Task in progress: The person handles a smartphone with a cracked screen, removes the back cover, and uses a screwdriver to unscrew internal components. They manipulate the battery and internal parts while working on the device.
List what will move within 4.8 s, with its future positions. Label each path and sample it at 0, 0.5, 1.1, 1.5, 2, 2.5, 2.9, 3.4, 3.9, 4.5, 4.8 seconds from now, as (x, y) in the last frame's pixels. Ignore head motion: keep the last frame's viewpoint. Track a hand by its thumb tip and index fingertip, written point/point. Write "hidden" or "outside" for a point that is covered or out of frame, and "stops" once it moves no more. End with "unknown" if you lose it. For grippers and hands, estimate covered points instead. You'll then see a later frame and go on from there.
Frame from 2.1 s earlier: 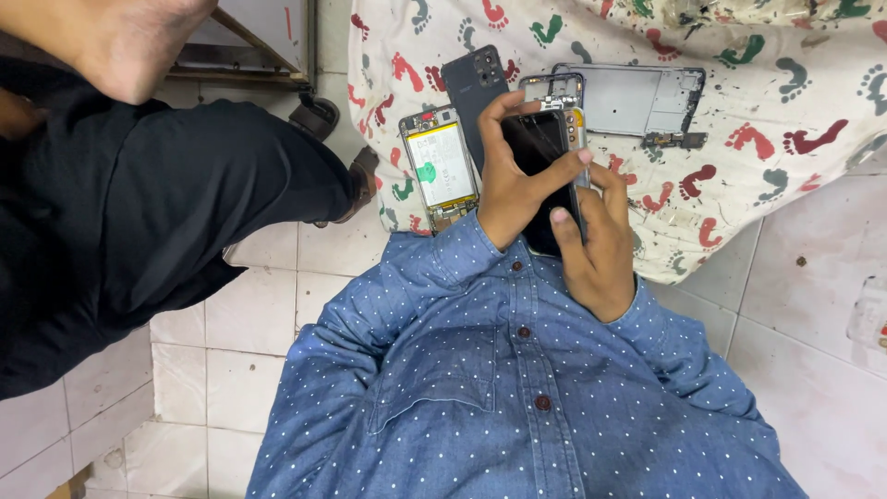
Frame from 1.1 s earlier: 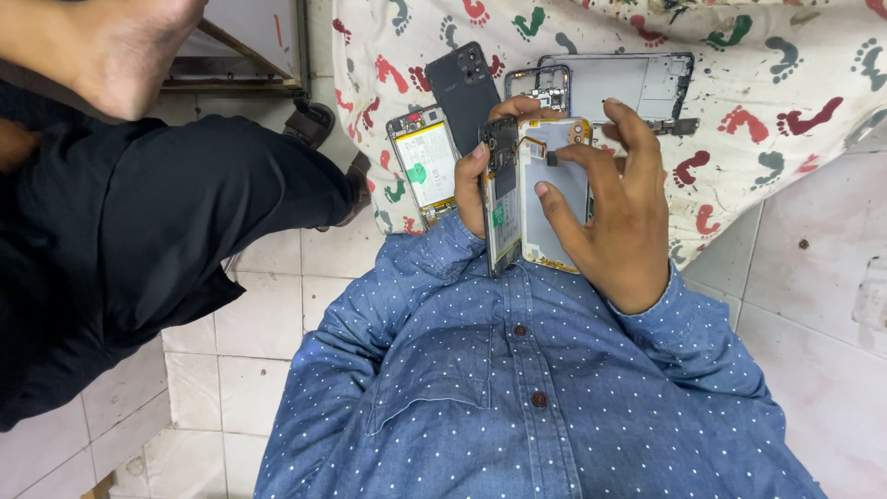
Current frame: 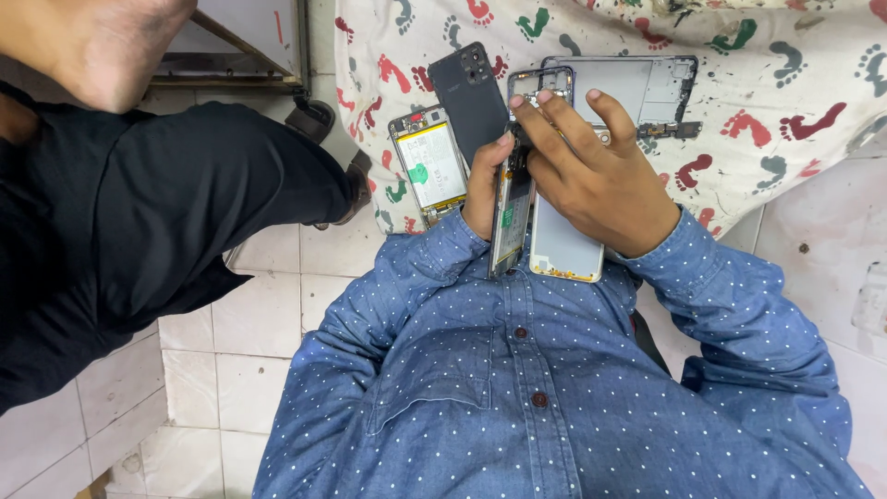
smartphone with cracked screen and exposed battery: (511, 202) (514, 205) (511, 205) (508, 206) (494, 199) (470, 207) (446, 198) stops
silver back cover with yellow adhesive: (568, 211) (560, 196) (535, 184) (524, 185) (525, 175) (638, 197) (612, 187) stops
small SIM card tray: hidden hidden hidden hidden hidden (547, 162) (547, 162) (547, 162) (544, 160) (608, 171) hidden
left hand: (503, 138)/(537, 145) (507, 154)/(551, 112) (509, 168)/(532, 104) (504, 172)/(526, 108) (472, 145)/(508, 97) (414, 161)/(492, 134) (379, 157)/(463, 127) stops
right hand: (540, 163)/(541, 146) (534, 172)/(545, 153) (527, 165)/(534, 154) (522, 159)/(530, 159) (569, 188)/(594, 133) (666, 211)/(687, 158) (615, 195)/(624, 177) (533, 184)/(546, 169) (554, 179)/(545, 147) (606, 185)/(608, 166) (627, 196)/(641, 157)

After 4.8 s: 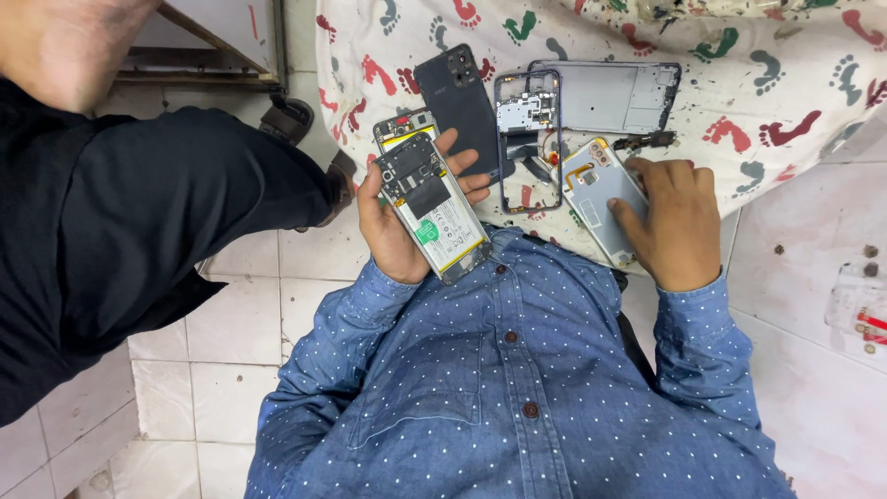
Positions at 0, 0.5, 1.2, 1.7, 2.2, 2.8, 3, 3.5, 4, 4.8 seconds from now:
smartphone with cracked screen and exposed battery: (432, 208) (434, 205) (438, 207) (482, 211) (483, 185) (465, 179) stops
silver back cover with yellow adhesive: (608, 202) (606, 242) stops
red and yellow screwdriver: (556, 158) (576, 171) (645, 94) (635, 158) (544, 264) (527, 263) (519, 279) (514, 275) (503, 275) (505, 252)
left hand: (366, 163)/(451, 134) (370, 162)/(452, 135) (372, 165)/(455, 137) (426, 156)/(519, 148) (414, 138)/(514, 112) (391, 143)/(488, 114) (394, 147)/(486, 111) (398, 149)/(491, 118) (397, 145)/(492, 123) (397, 147)/(483, 125)
right hand: (617, 203)/(631, 165) (599, 178)/(603, 166) (648, 98)/(654, 103) (634, 173)/(706, 115) (533, 271)/(571, 251) (525, 274)/(581, 258) (508, 286)/(548, 263) (506, 290)/(524, 256) (496, 286)/(517, 263) (503, 255)/(551, 236)

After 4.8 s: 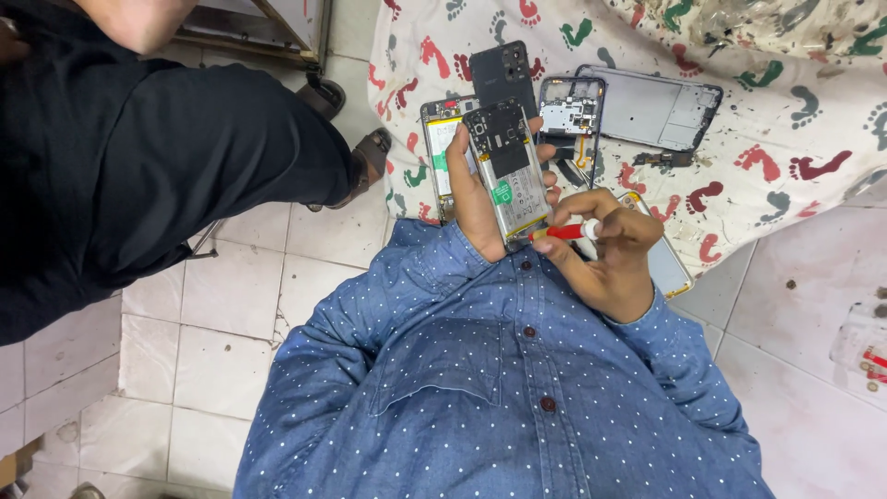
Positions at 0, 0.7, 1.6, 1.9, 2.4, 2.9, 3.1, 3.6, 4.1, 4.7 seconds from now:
red and yellow screwdriver: (559, 233) (561, 242) (558, 242) (557, 235) (549, 242) (552, 241) (558, 245) (574, 206) (576, 202) (565, 214)
left hand: (454, 127)/(537, 120) (448, 129)/(531, 118) (457, 126)/(541, 121) (460, 120)/(545, 117) (457, 117)/(549, 114) (456, 115)/(547, 111) (456, 118)/(547, 115) (447, 114)/(544, 109) stops
right hand: (545, 242)/(601, 227) (561, 255)/(610, 242) (554, 258)/(607, 250) (549, 253)/(606, 251) (540, 259)/(599, 246) (546, 260)/(604, 246) (552, 253)/(606, 236) (581, 215)/(631, 183) (583, 208)/(633, 181) (571, 224)/(627, 198)

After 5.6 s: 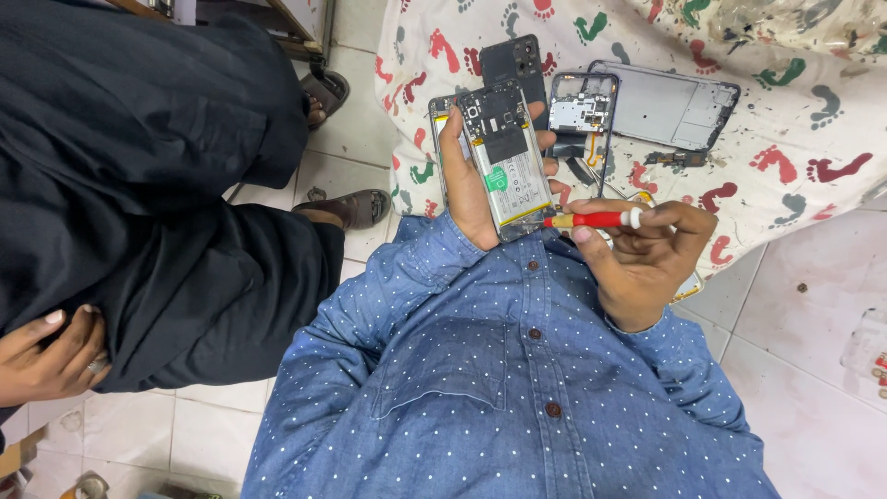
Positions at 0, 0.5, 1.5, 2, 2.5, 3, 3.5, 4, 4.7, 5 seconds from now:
smartphone with cracked screen and exposed battery: (506, 161) (508, 159) (503, 163) (507, 167) (529, 175) (532, 176) (530, 174) (529, 173) (523, 169) (506, 158)
red and yellow screwdriver: (583, 220) (595, 216) (576, 245) (579, 256) (583, 268) (594, 259) (596, 254) (594, 247) (580, 243) (621, 186)
left hand: (444, 111)/(540, 105) (439, 112)/(542, 103) (435, 123)/(544, 108) (441, 125)/(550, 111) (468, 121)/(567, 124) (473, 124)/(570, 125) (470, 117)/(570, 122) (471, 116)/(571, 114) (461, 115)/(562, 110) (437, 111)/(542, 100)
right hand: (587, 232)/(651, 218) (600, 227)/(666, 219) (563, 261)/(626, 262) (560, 272)/(628, 282) (575, 277)/(621, 288) (583, 270)/(624, 284) (582, 271)/(630, 271) (577, 266)/(633, 259) (576, 259)/(627, 245) (612, 204)/(678, 175)

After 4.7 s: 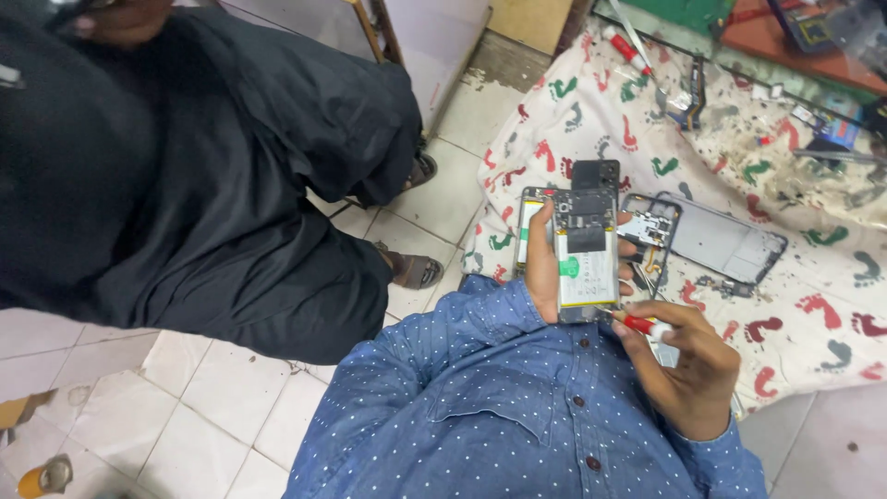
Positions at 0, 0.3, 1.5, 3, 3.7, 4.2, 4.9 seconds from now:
smartphone with cracked screen and exposed battery: (586, 255) (573, 242) (571, 246) (573, 250) (579, 252) stops
red and yellow screwdriver: (632, 322) (672, 283) (677, 302) (652, 329) (658, 338) (664, 330) (670, 330)
left hand: (543, 202)/(627, 216) (526, 194)/(612, 204) (525, 198)/(610, 205) (521, 202)/(612, 215) (529, 202)/(623, 216) (533, 203)/(624, 216) (537, 201)/(627, 215)
right hand: (625, 336)/(675, 329) (663, 297)/(724, 284) (667, 313)/(739, 319) (638, 337)/(684, 350) (646, 342)/(712, 357) (651, 336)/(718, 345) (652, 335)/(729, 339)

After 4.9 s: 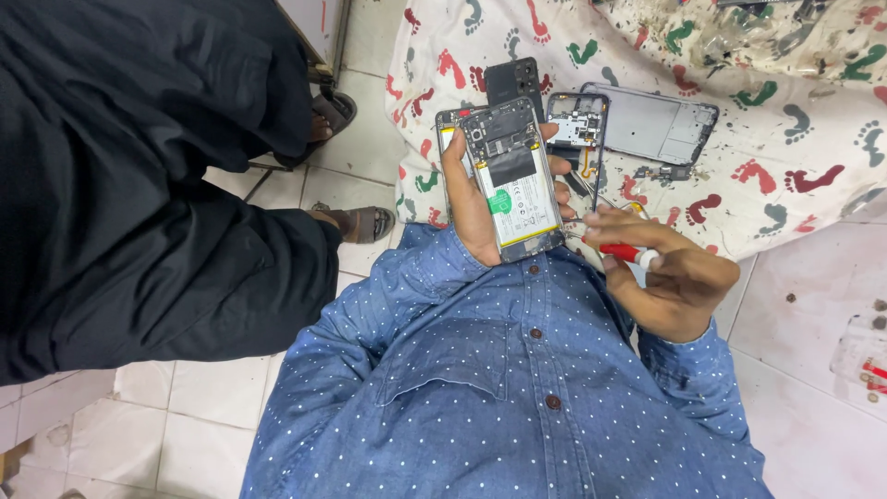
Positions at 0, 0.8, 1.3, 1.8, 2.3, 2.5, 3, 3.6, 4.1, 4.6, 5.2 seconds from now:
smartphone with cracked screen and exposed battery: (510, 179) (507, 176) (504, 173) (503, 171) (502, 171) (498, 171) (490, 166) (495, 171) stops
red and yellow screwdriver: (613, 249) (606, 238) (607, 231) (605, 225) (575, 262) (561, 272) (553, 273) (573, 264) (576, 259) (571, 264) (559, 266)
left hand: (449, 131)/(552, 126) (442, 132)/(546, 122) (437, 130)/(540, 118) (436, 127)/(539, 116) (437, 129)/(536, 116) (432, 129)/(531, 115) (427, 123)/(527, 120) (431, 124)/(530, 119) stops
right hand: (596, 257)/(673, 248) (611, 246)/(673, 241) (611, 241)/(677, 227) (608, 233)/(671, 218) (557, 264)/(604, 265) (548, 286)/(591, 294) (560, 285)/(600, 288) (563, 271)/(612, 280) (569, 268)/(627, 269) (564, 274)/(609, 281) (552, 288)/(593, 296)

